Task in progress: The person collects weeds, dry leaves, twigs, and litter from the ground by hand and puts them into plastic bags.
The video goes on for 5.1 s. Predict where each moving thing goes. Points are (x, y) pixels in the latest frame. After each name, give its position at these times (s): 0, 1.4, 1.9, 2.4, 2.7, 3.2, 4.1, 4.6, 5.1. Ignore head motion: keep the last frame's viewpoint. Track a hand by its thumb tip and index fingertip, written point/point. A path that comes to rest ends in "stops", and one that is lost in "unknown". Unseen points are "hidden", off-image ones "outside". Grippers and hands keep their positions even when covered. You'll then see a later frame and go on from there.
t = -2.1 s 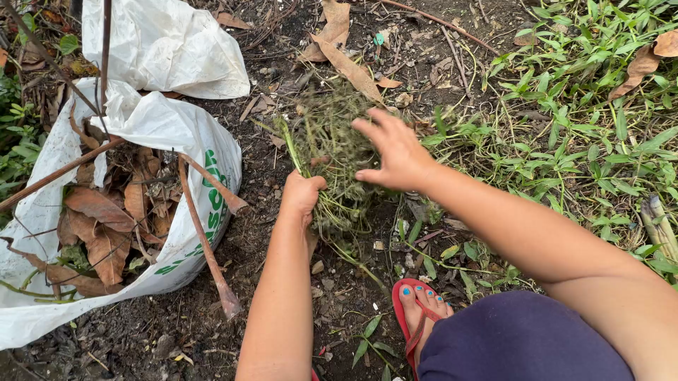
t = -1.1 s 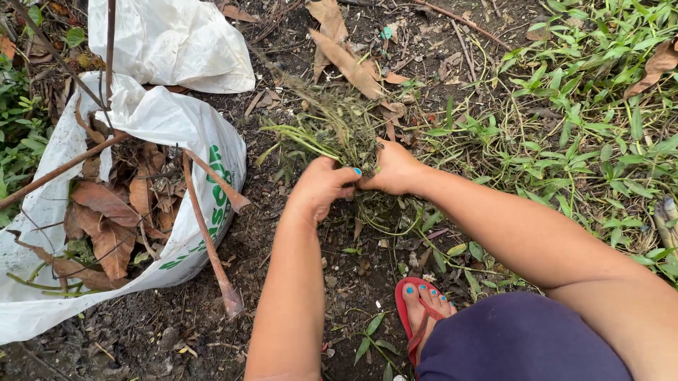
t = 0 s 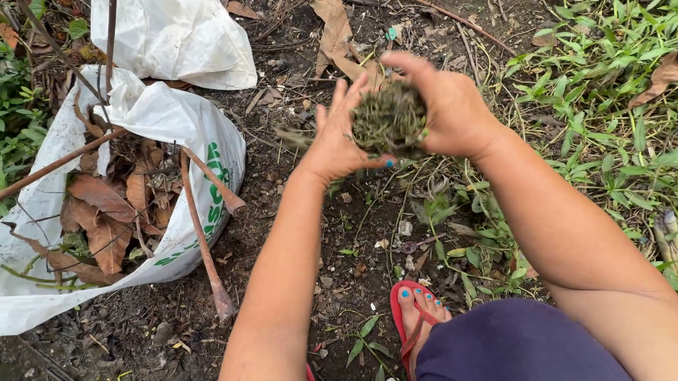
bundle of green weeds: (388, 120) (286, 56) (334, 128) (242, 183) (98, 227) (187, 264) hidden hidden (14, 354)
white plastic bag with green lettering: (136, 196) (136, 196) (136, 196) (136, 196) (136, 196) (183, 212) (177, 214) (160, 216) (151, 251)
left hand: (388, 176)/(377, 91) (312, 66)/(279, 51) (355, 147)/(339, 124) (351, 176)/(322, 128) (238, 169)/(236, 152) (116, 269)/(74, 277) (50, 269)/(63, 266) (53, 300)/(69, 298) (11, 309)/(3, 312)
right hand: (393, 131)/(384, 72) (368, 150)/(364, 130) (367, 170)/(376, 111) (360, 185)/(296, 71) (209, 178)/(161, 96) (227, 205)/(249, 168) (189, 243)/(186, 233) (172, 258)/(166, 242) (151, 266)/(116, 248)

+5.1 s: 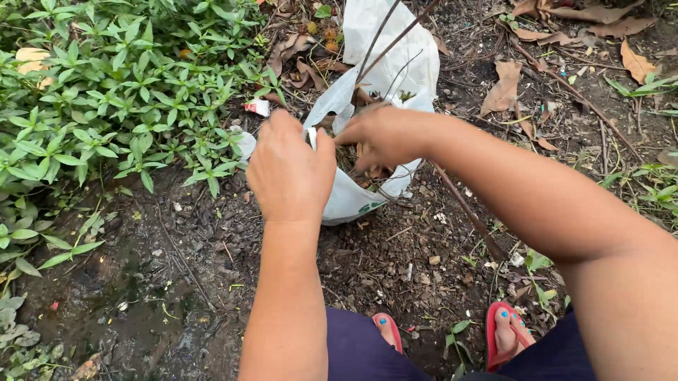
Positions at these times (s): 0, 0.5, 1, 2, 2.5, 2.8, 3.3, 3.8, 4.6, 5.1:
white plastic bag with green lettering: (362, 159) (355, 146) (356, 151) (352, 160) (366, 149) (381, 144) (374, 146) (350, 142) (336, 120) (336, 120)
long narrow dry leaf: (538, 168) (538, 168) (538, 168) (538, 168) (538, 168) (538, 168) (538, 168) (538, 168) (538, 168) (509, 140)
thick brown stalk: (405, 76) (388, 80) (372, 83) (391, 118) (353, 91) stops
left hand: (321, 133)/(302, 135) (425, 129)/(405, 102) (401, 133)/(376, 100) (349, 168)/(348, 164) (311, 132)/(310, 131) (350, 134)/(351, 130) (328, 124)/(322, 124) (407, 176)/(405, 168) (357, 48)/(355, 21) (604, 148)/(595, 141)
right hand: (361, 168)/(341, 143) (434, 93)/(428, 89) (389, 93)/(380, 88) (367, 166)/(359, 159) (334, 161)/(333, 163) (328, 204)/(322, 207) (349, 176)/(332, 177) (426, 131)/(429, 135) (521, 138)/(515, 136) (536, 179)/(526, 166)

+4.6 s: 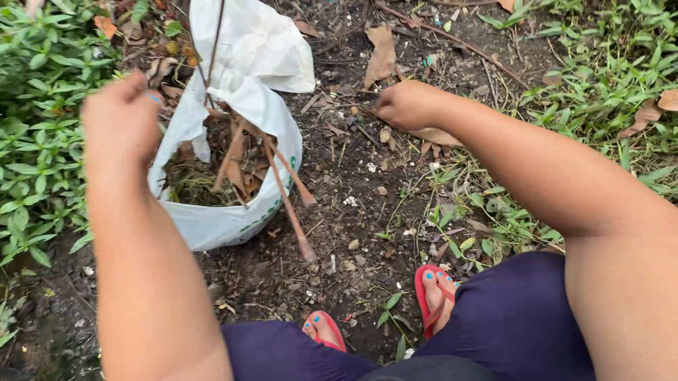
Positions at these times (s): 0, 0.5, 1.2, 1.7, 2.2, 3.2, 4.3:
long narrow dry leaf: (434, 135) (394, 107) (383, 120) (375, 137) (380, 122) (382, 162) (380, 156)
left hand: (154, 94)/(139, 66) (419, 122)/(418, 112) (387, 140)/(390, 143) (370, 144)/(374, 143) (362, 124)/(366, 121) (368, 153)/(371, 148) (366, 152)/(371, 148)
right hand: (382, 114)/(382, 110) (431, 136)/(420, 125) (417, 154)/(407, 147) (432, 139)/(425, 122) (429, 147)/(416, 129) (440, 139)/(437, 137) (403, 135)/(398, 135)

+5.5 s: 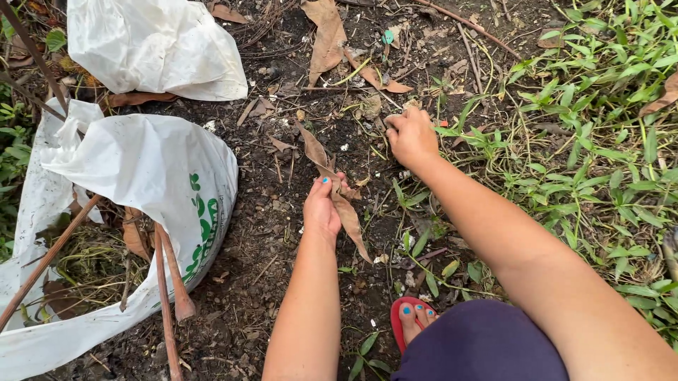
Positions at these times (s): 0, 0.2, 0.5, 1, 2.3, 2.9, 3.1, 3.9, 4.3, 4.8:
white plastic bag with green lettering: (127, 233) (127, 233) (127, 233) (127, 233) (127, 233) (149, 222) (149, 225) (103, 232) stops
long narrow dry leaf: (337, 196) (338, 197) (339, 197) (338, 200) outside (53, 170) (128, 171) (70, 214) (86, 228) (86, 228)
left hand: (327, 179)/(333, 171) (329, 180)/(335, 174) (329, 180)/(336, 175) (325, 187)/(333, 180) outside (91, 226)/(74, 218) (135, 223)/(135, 213) (66, 234)/(36, 226) (232, 377)/(183, 321) (289, 183)/(266, 160)
right hand: (387, 129)/(386, 122) (370, 139)/(382, 123) (372, 138)/(382, 121) (382, 142)/(382, 139) outside (149, 227)/(114, 208) (149, 207)/(98, 169) (217, 192)/(187, 174) (338, 204)/(325, 185) (359, 184)/(346, 167)

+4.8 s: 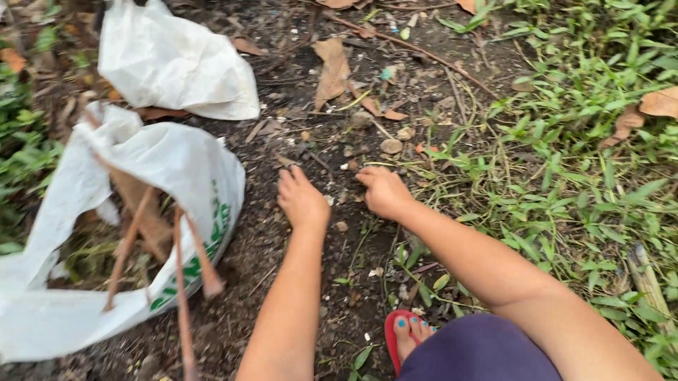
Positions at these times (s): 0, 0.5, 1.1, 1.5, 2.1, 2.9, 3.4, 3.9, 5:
broad tan dry leaf: (332, 71) (332, 71) (332, 71) (332, 71) (332, 71) (332, 71) (332, 71) (323, 53) (316, 118)
small bunch of dark twigs: hidden hidden (284, 168) (281, 171) (264, 122) (286, 120) (293, 146) (288, 170) (324, 156)
handful of leaf scraps and stems: hidden hidden (382, 125) (389, 108) (384, 131) (366, 97) (366, 89) (320, 80) (330, 92)
left hand: (308, 187)/(290, 165) (295, 173)/(296, 166) (290, 175)/(285, 172) (279, 177)/(277, 174) (264, 131)/(265, 126) (278, 127)/(284, 119) (302, 165)/(316, 155) (300, 186)/(313, 168) (326, 170)/(320, 150)
right hand: (371, 191)/(359, 177) (394, 170)/(395, 161) (389, 127)/(390, 125) (383, 125)/(384, 121) (389, 135)/(394, 130) (382, 118)/(378, 110) (380, 113)/(384, 107) (335, 82)/(318, 63) (332, 116)/(325, 112)

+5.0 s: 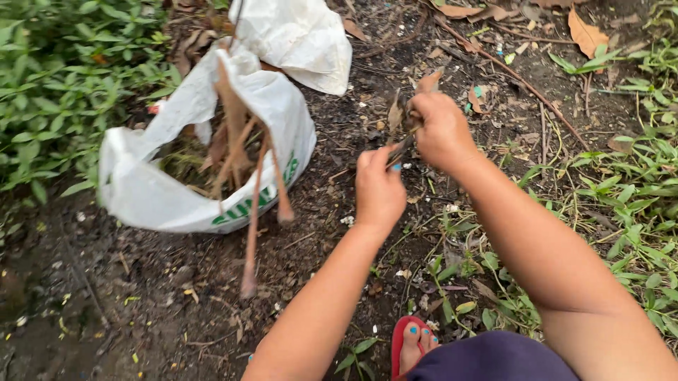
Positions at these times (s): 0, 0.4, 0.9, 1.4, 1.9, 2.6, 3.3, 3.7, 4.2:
white plastic bag with green lettering: (212, 148) (212, 148) (212, 148) (212, 148) (206, 165) (225, 171) (236, 172) (241, 157) (219, 155)
broad tan dry leaf: (400, 114) (242, 99) (136, 116) (202, 178) (231, 166) hidden hidden (247, 170) (247, 170)
small bunch of dark twigs: (396, 153) (328, 43) (28, 62) (157, 104) (184, 108) (251, 118) (270, 129) hidden hidden
handful of leaf scraps and stems: (422, 93) (374, 20) (144, 51) (203, 102) (220, 102) (285, 121) (289, 134) (269, 124) hidden
left hand: (393, 167)/(395, 146) (329, 62)/(320, 20) (54, 66)/(25, 36) (185, 131)/(165, 85) (207, 117)/(189, 93) (267, 148)/(265, 127) (288, 161)/(280, 135) (242, 144)/(245, 142) (178, 107)/(162, 62)
right hand: (417, 117)/(412, 112) (355, 48)/(337, 18) (101, 60)/(111, 48) (180, 108)/(174, 104) (219, 126)/(206, 108) (245, 124)/(230, 91) (243, 131)/(229, 99) (259, 107)/(249, 81) (314, 124)/(303, 95)

